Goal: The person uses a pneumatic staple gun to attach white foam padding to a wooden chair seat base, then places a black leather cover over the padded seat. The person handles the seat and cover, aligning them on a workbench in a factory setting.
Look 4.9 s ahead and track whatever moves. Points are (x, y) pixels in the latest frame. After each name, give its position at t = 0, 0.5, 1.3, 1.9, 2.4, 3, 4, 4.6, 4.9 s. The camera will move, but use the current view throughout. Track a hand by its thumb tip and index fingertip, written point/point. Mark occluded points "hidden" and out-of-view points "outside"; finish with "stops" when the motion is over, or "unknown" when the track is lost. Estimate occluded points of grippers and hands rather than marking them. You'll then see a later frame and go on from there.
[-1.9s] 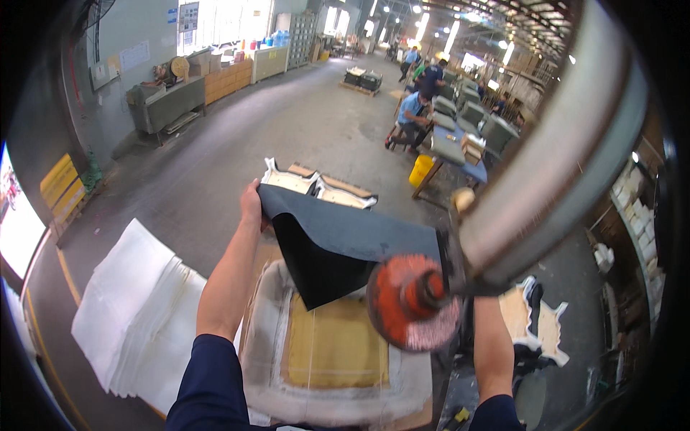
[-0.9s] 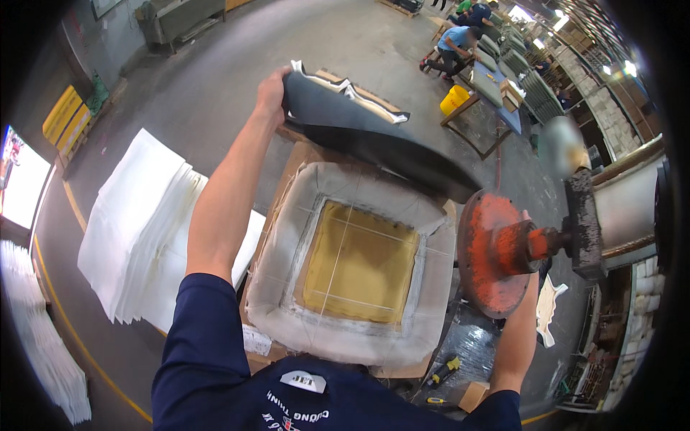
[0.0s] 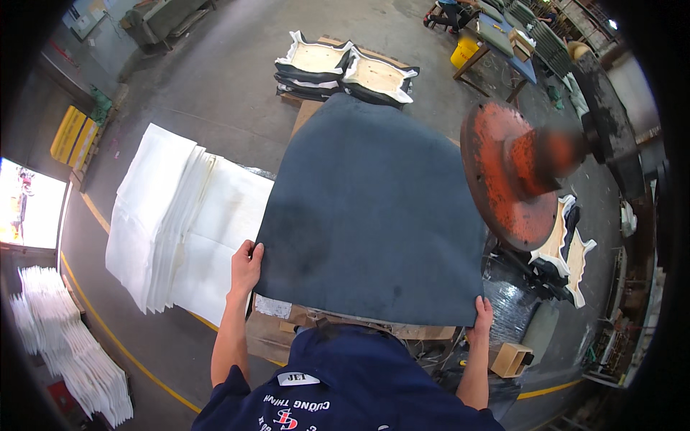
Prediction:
left hand: (261, 243)/(258, 254) (257, 222)/(256, 224) (266, 207)/(268, 217) (262, 204)/(267, 210) (262, 203)/(267, 209) (248, 265)/(246, 273) (297, 309)/(299, 308) (231, 243)/(230, 238) (262, 203)/(257, 212)
right hand: (478, 297)/(474, 294) (477, 280)/(481, 275) (471, 267)/(468, 262) (470, 270)/(464, 263) (470, 273)/(463, 266) (460, 311)/(461, 306) (416, 334)/(412, 337) (481, 311)/(483, 306) (473, 255)/(475, 251)

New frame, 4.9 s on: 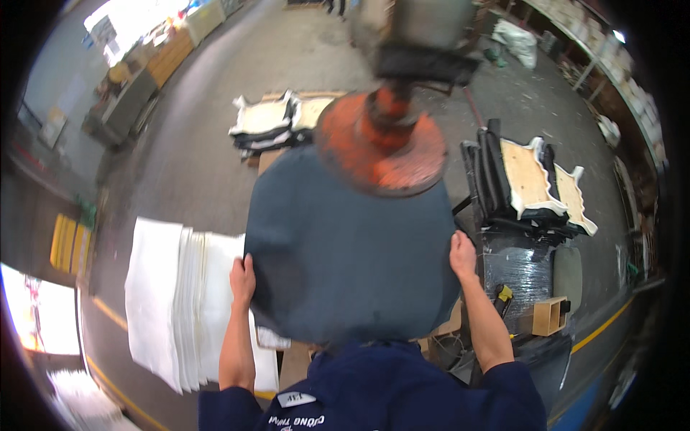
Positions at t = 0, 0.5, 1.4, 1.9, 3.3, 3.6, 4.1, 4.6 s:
black leather seat cover: (351, 246) (358, 246) (365, 244) (360, 247) (354, 242) (357, 242) stops
left hand: (251, 253)/(249, 263) (252, 256)/(253, 264) (246, 256)/(251, 263) (248, 257)/(251, 264) (339, 319)/(333, 287) (286, 258)/(261, 239) (283, 252)/(259, 236) (277, 250)/(259, 235)
right hand: (459, 237)/(461, 233) (454, 235)/(449, 236) (452, 232)/(445, 231) (452, 231)/(446, 230) (411, 305)/(412, 282) (441, 252)/(453, 230) (447, 242)/(459, 226) (450, 240)/(460, 225)

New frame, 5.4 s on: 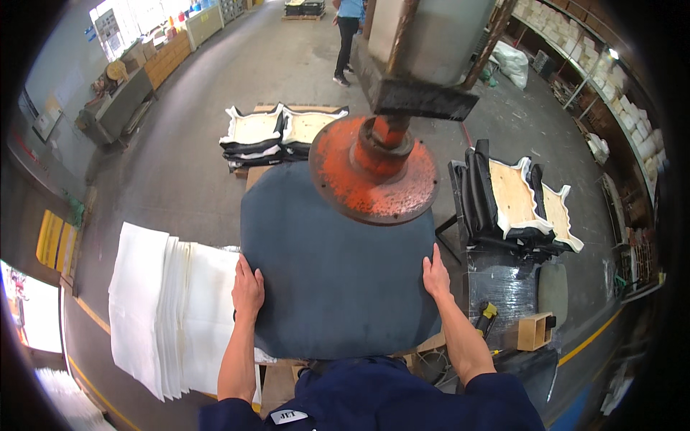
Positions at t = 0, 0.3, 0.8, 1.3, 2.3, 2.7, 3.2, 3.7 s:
black leather seat cover: (340, 262) (339, 258) (340, 255) (298, 272) stops
white foam padding sheet: (210, 334) (210, 334) (210, 334) (210, 334) (210, 334) (219, 364) (213, 366) (178, 379)
left hand: (258, 270)/(241, 255) (252, 266)/(238, 254) (256, 252)/(245, 247) (236, 352)/(219, 344) (288, 422)/(282, 420) (268, 418)/(260, 418) (267, 416)/(259, 417) outside
right hand: (427, 259)/(438, 244) (430, 254)/(439, 242) (437, 241)/(442, 232) (385, 316)/(370, 296) (272, 373)/(276, 374) (265, 346)/(264, 348) (249, 350)/(250, 353) (205, 373)/(207, 369)

